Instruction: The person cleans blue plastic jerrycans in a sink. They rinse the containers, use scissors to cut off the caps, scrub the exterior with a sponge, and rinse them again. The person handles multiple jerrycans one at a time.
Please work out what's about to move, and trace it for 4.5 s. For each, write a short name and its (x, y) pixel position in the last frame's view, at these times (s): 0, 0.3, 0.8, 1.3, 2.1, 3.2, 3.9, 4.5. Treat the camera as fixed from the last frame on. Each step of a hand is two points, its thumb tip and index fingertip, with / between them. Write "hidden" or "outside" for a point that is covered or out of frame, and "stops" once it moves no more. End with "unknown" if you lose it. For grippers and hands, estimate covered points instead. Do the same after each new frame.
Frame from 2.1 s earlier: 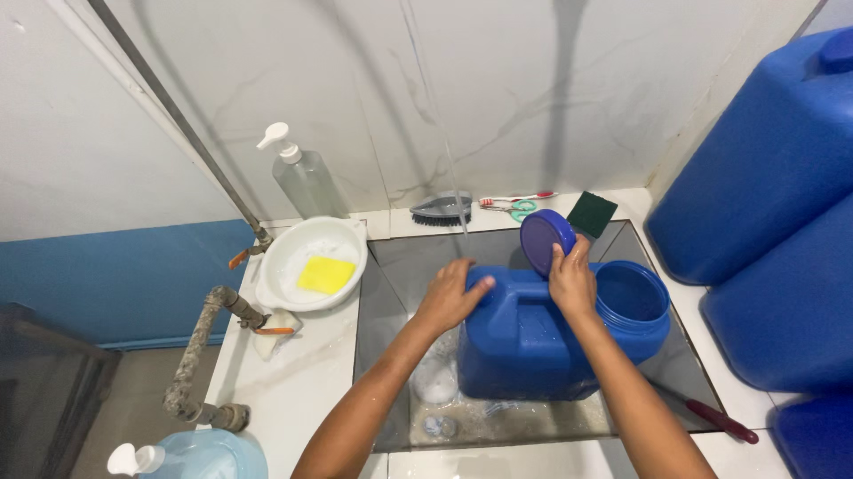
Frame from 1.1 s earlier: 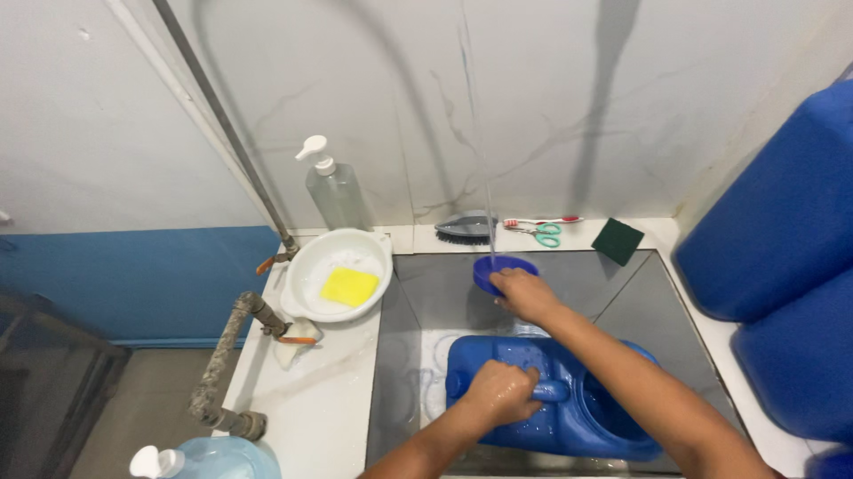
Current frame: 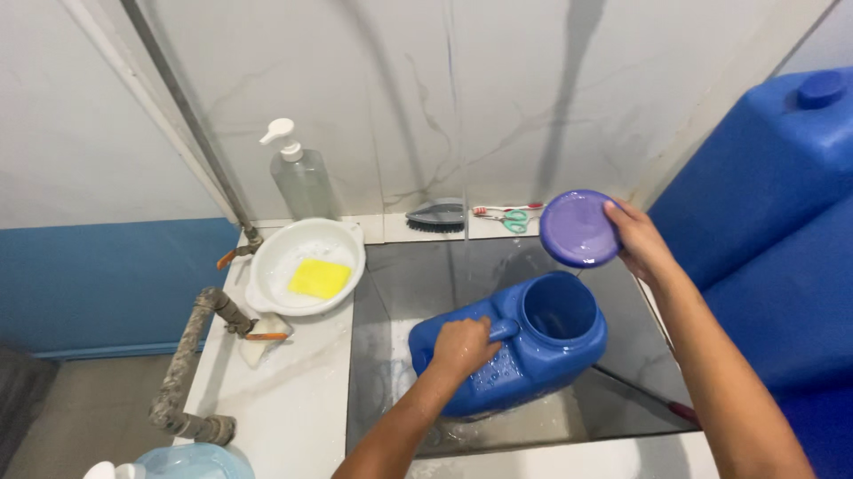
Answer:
blue jerrycan with purple lid: (509, 349) (523, 348) (532, 344) (536, 347) (529, 346) (478, 326) (484, 346) (436, 331)
large purple lid: (581, 229) (586, 296) (609, 289) (623, 299) (607, 330) (332, 249) stops
dark green scouring pad: (577, 224) (577, 224) (577, 224) (577, 224) (577, 224) (577, 224) (586, 216) (525, 306)
left hand: (498, 343)/(483, 331) (521, 339)/(505, 327) (530, 339)/(520, 329) (535, 342)/(528, 336) (521, 342)/(510, 327) (450, 284)/(432, 270) (457, 351)/(455, 328) (331, 340)/(323, 289)
right hand: (606, 206)/(595, 203) (591, 278)/(578, 256) (561, 328)/(555, 280) (567, 323)/(576, 283) (588, 281)/(592, 302) (454, 231)/(449, 238) (567, 249)/(571, 216) (530, 287)/(507, 282)

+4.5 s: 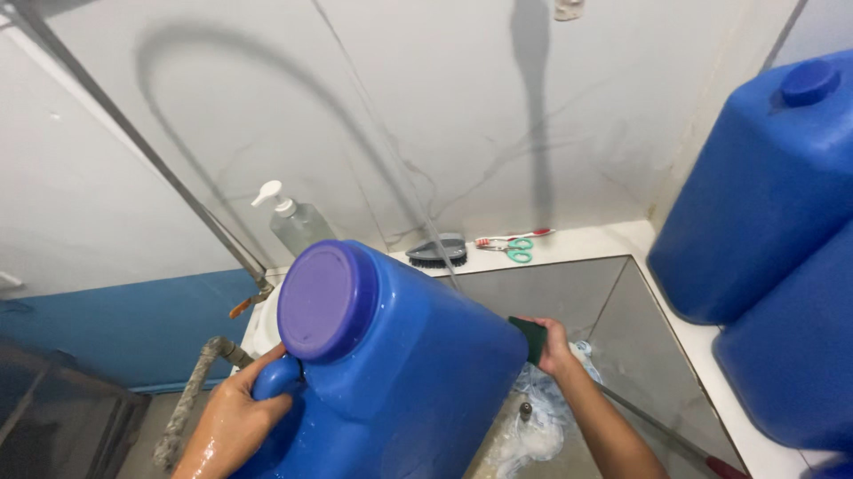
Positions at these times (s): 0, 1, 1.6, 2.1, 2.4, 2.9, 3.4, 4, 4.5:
blue jerrycan with purple lid: (400, 379) (388, 380) (394, 372) (462, 377) (470, 371) (474, 346) (471, 358) (458, 375) (487, 363)
dark green scouring pad: (529, 339) hidden (510, 431) (571, 244) stops
left hand: (290, 394)/(288, 343) (268, 415)/(275, 370) (293, 384)/(294, 342) (406, 390)/(386, 358) (421, 370)/(402, 347) (444, 301)/(434, 290) (471, 340)/(455, 331) (417, 350)/(401, 347) (479, 373)/(462, 362)
right hand: (535, 319)/(513, 313) (471, 305)/(453, 321) (492, 362)/(480, 374) (523, 253)/(528, 238) (441, 264)/(436, 274) (438, 254)/(435, 265) (443, 251)/(441, 258) (438, 253)/(433, 256) (443, 256)/(444, 264)

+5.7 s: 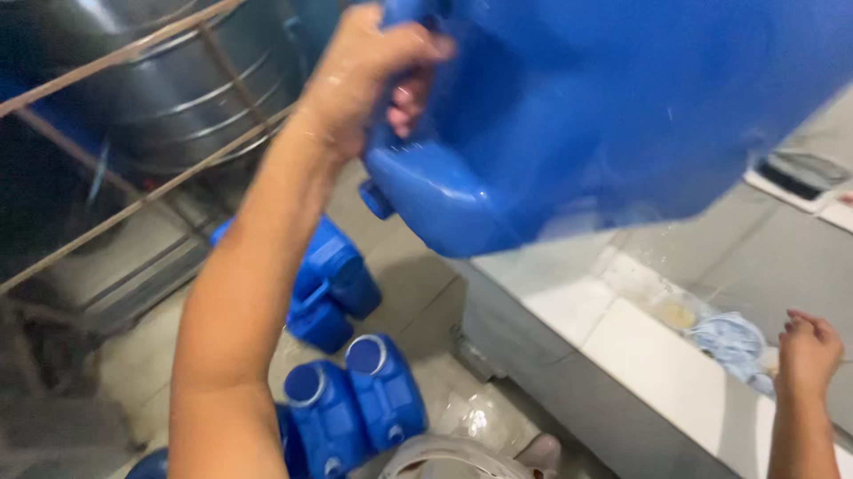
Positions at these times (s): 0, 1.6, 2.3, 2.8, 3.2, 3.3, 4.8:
blue jerrycan with purple lid: (586, 113) (218, 245) (236, 231) stops
blue jerrycan with blue lid: (385, 390) (385, 390) (354, 434) (357, 403) (317, 347) (343, 302) (793, 392)
left hand: (442, 48)/(417, 69) (264, 279)/(256, 281) (348, 416)/(342, 424) (336, 373)/(335, 376) (347, 354)/(345, 316) (389, 299)/(377, 258) (623, 118)/(605, 100)

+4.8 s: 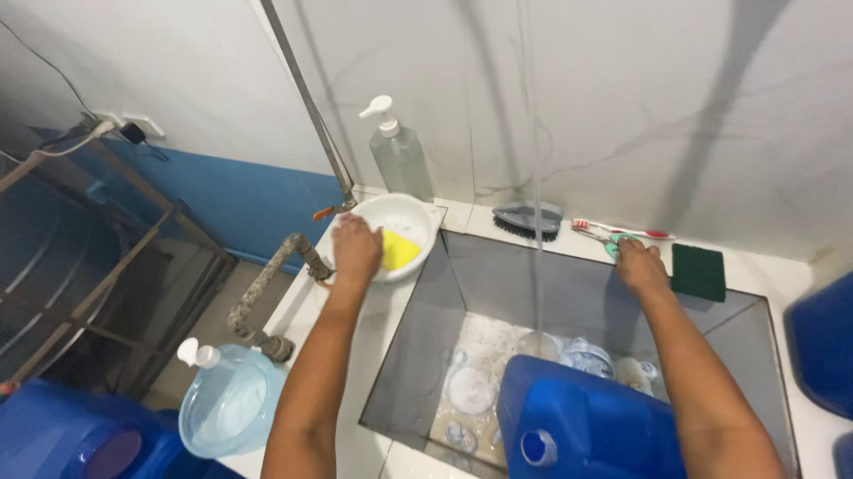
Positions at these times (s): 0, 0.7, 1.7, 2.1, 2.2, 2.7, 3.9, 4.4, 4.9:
scissors with mint-green handles: (610, 243) (600, 323) (593, 413) (596, 416) (598, 416) (592, 416) (510, 432) (449, 427) (532, 363)
small blue cap: (537, 447) (537, 447) (539, 464) (541, 464) (540, 468) (529, 461) (489, 390) (481, 384) (474, 394)
orange valve lever: (323, 213) (320, 239) (307, 260) stops
small clear plastic seal: (537, 456) (537, 456) (541, 458) (542, 459) (541, 457) (538, 450) (507, 367) (502, 359) (533, 351)
left hand: (381, 232)/(360, 220) (348, 240)/(326, 236) outside/(540, 453) (543, 459)/(523, 443) outside/(540, 449) (541, 474)/(541, 432) (505, 397)/(507, 379) (495, 392)/(504, 375) (496, 398)/(491, 379)
right hand: (617, 254)/(619, 240) (618, 336)/(627, 330) (592, 401)/(611, 399) (594, 402)/(611, 400) (593, 401)/(610, 400) (592, 400)/(610, 396) (521, 404)/(523, 409) (501, 403)/(504, 389) (533, 347)/(543, 340)

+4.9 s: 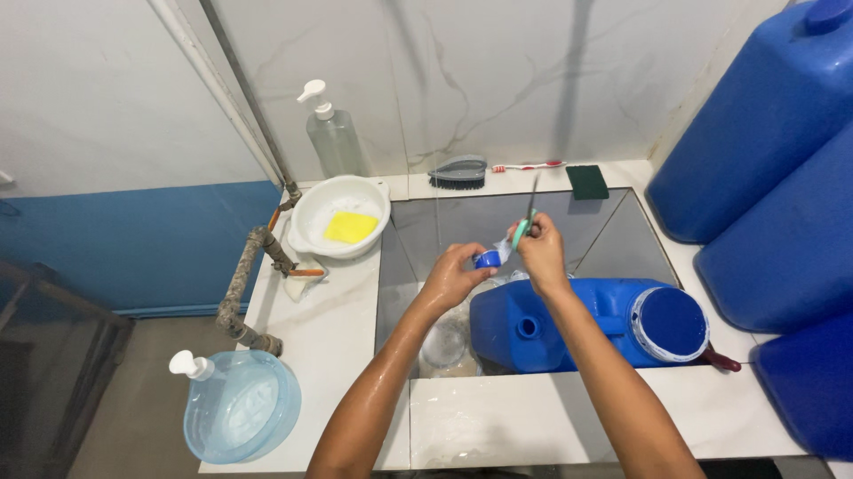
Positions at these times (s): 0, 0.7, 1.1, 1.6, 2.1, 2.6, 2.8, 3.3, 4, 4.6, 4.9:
blue jerrycan with blue lid: (580, 325) (580, 325) (530, 319) (475, 328) (473, 335) (469, 323) (474, 327) (475, 327) (469, 333) (476, 323) (475, 322)
scissors with mint-green handles: (525, 225) (652, 244) (602, 278) (544, 303) (537, 317) (505, 278) (493, 273) (509, 288) (490, 289) (540, 307) (571, 320)
small blue cap: (488, 259) (385, 288) (341, 301) stops
large blue lid: (672, 322) (672, 322) (579, 314) (517, 326) (514, 329) (506, 320) (516, 324) (517, 332) (509, 336) (511, 323) (519, 326)
small clear plastic seal: (504, 249) (547, 246) hidden hidden hidden hidden hidden hidden hidden hidden hidden
white printed plastic seal band: (661, 354) (661, 354) (577, 345) (509, 358) (507, 362) (525, 348) (541, 343) (538, 356) (522, 366) (516, 358) (529, 359)
left hand: (496, 273)/(487, 262) (373, 280)/(357, 280) (430, 275)/(421, 266) (507, 295)/(511, 287) (501, 298)/(504, 290) (491, 313)/(482, 300) (511, 328)/(485, 300) (501, 310)/(482, 319) (502, 344)/(477, 345) (509, 312)/(482, 313) (519, 308)/(497, 278)
right hand: (510, 234)/(517, 227) (648, 246)/(661, 245) (599, 286)/(609, 274) (528, 301)/(533, 293) (525, 311)/(536, 295) (497, 288)/(501, 279) (487, 278)/(485, 281) (499, 290)/(499, 283) (487, 287)/(485, 285) (532, 298)/(536, 283) (549, 303)/(552, 285)

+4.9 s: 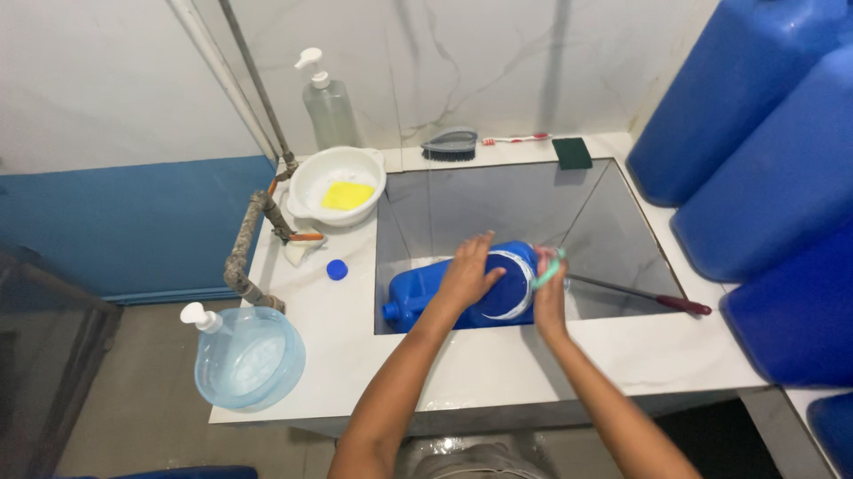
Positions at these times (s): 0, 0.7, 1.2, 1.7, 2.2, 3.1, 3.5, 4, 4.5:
scissors with mint-green handles: (549, 269) (469, 254) (488, 227) (483, 189) (526, 152) (345, 249) stops
large blue lid: (503, 283) (435, 237) (459, 226) (460, 236) (434, 188) (294, 132) (298, 130) (434, 172) (482, 194)
yellow sponge: (346, 196) (346, 196) (346, 196) (346, 196) (346, 196) (346, 196) (339, 152) (453, 164) (436, 161)
white printed plastic seal band: (512, 313) (424, 208) (443, 197) (448, 205) (489, 187) hidden hidden hidden hidden
left hand: (502, 267)/(481, 241) (429, 225)/(424, 214) (452, 210)/(447, 197) (462, 211)/(457, 202) (421, 208)/(408, 191) (292, 130)/(290, 125) (301, 129)/(299, 122) (407, 159)/(439, 161) (441, 178)/(461, 178)
right hand: (529, 259)/(532, 246) (478, 241)/(470, 272) (486, 222)/(476, 256) (482, 206)/(481, 188) (523, 166)/(533, 161) (354, 229)/(354, 227) (332, 150)/(327, 152) (450, 175)/(452, 154) (444, 169)/(450, 163)

